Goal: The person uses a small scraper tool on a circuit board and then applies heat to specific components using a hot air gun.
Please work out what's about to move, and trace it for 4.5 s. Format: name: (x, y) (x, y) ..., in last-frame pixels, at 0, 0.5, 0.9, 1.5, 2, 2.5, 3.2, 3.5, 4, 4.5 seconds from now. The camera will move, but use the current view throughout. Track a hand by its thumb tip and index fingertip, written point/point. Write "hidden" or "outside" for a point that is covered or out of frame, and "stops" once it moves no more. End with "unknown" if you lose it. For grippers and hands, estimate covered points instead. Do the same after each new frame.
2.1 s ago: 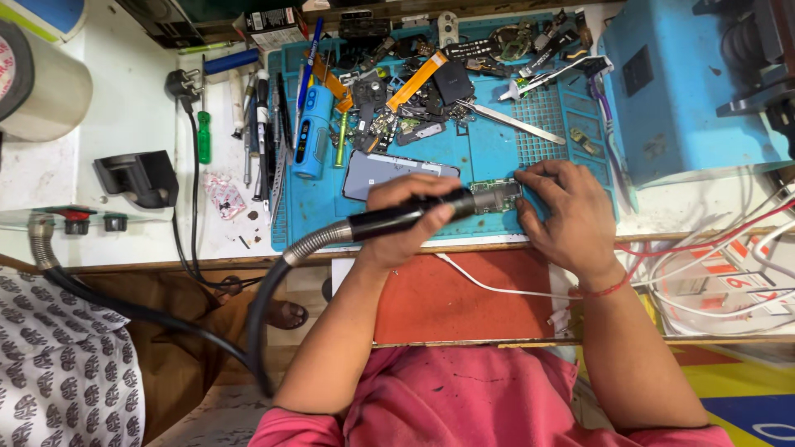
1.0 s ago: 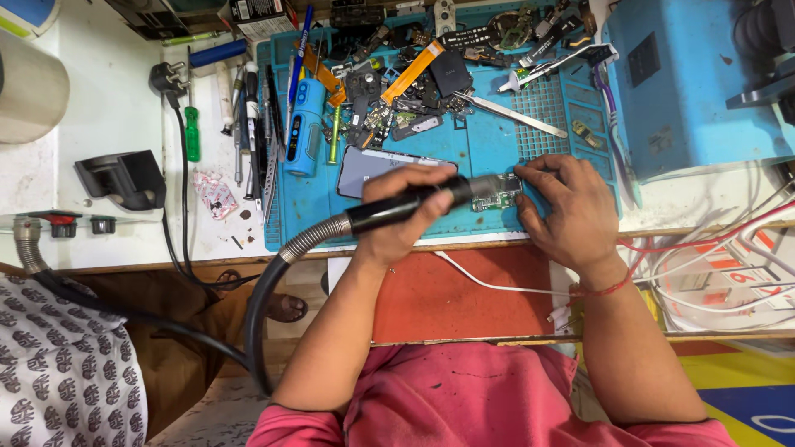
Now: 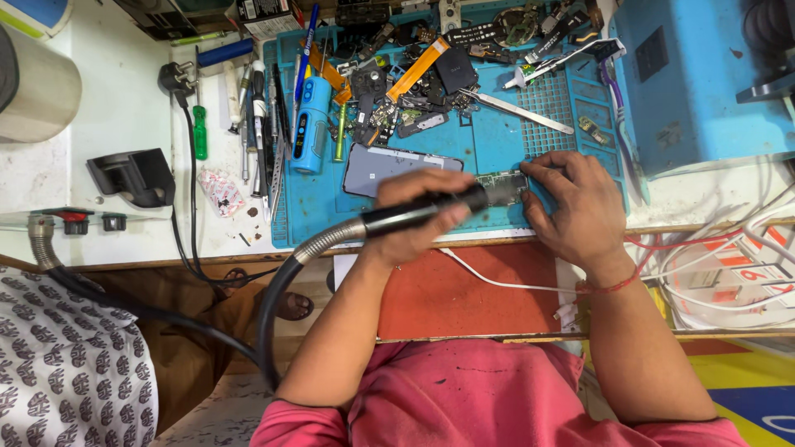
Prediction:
black hot air gun handpiece: (435, 209) (431, 213) (421, 195) (436, 217) (438, 220) (437, 212) (433, 215) (430, 216) (415, 208) (422, 203)
left hand: (460, 203)/(455, 181) (455, 203)/(453, 185) (453, 195)/(450, 175) (464, 212)/(459, 189) (464, 214)/(460, 190) (465, 212)/(460, 185) (459, 208)/(456, 188) (458, 208)/(454, 190) (446, 194)/(440, 181) (447, 188)/(440, 177)

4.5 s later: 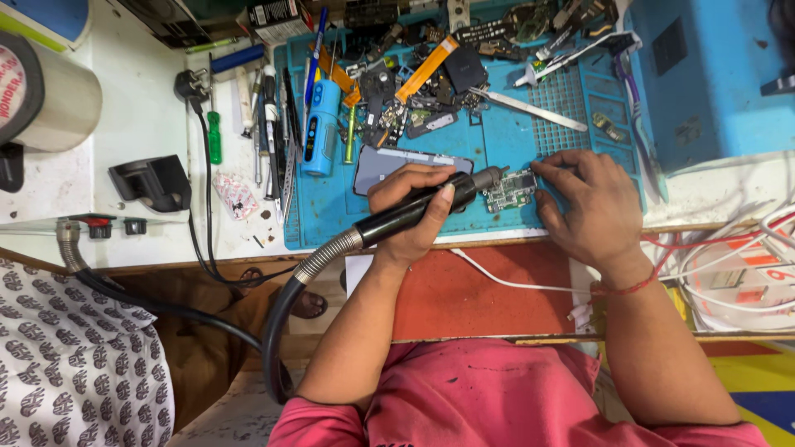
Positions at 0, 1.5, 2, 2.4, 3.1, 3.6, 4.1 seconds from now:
black hot air gun handpiece: (429, 205) (423, 231) (418, 212) (424, 222) (433, 222) (424, 225) (418, 222)
left hand: (453, 189)/(447, 179) (450, 217)/(446, 203) (442, 205)/(439, 192) (443, 209)/(445, 193) (452, 205)/(451, 191) (447, 205)/(443, 192) (441, 203)/(440, 191)
right hand: (541, 196)/(536, 168) (538, 205)/(532, 164) (532, 209)/(529, 178) (537, 199)/(533, 177) (539, 195)/(536, 175) (525, 205)/(532, 163) (508, 214)/(541, 154)

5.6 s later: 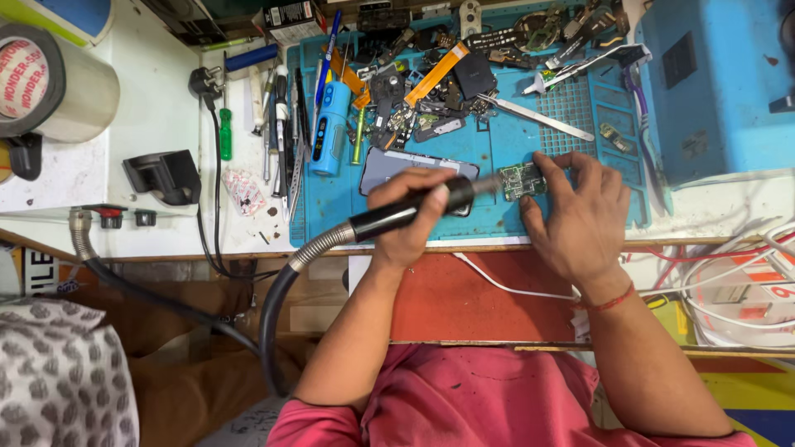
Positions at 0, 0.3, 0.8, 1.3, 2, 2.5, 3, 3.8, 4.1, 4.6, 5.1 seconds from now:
black hot air gun handpiece: (419, 207) (432, 221) (426, 216) (423, 204) (423, 215) (416, 210) (420, 210) (419, 200) (407, 205) (426, 195) (428, 200)
left hand: (444, 189)/(443, 177) (453, 205)/(449, 191) (452, 200)/(447, 185) (451, 194)/(445, 180) (451, 199)/(448, 186) (437, 191)/(437, 179) (444, 194)/(442, 180) (443, 190)/(438, 175) (425, 188)/(434, 179) (439, 178)/(448, 177) (450, 182)/(451, 167)
right hand: (527, 201)/(540, 154) (523, 205)/(539, 161) (522, 203)/(547, 157) (523, 202)/(549, 157) (525, 202)/(548, 153) (523, 204)/(546, 155) (520, 205)/(542, 158) (519, 204)/(541, 158) (553, 201)/(624, 144) (532, 214)/(571, 166) (529, 209)/(567, 157)

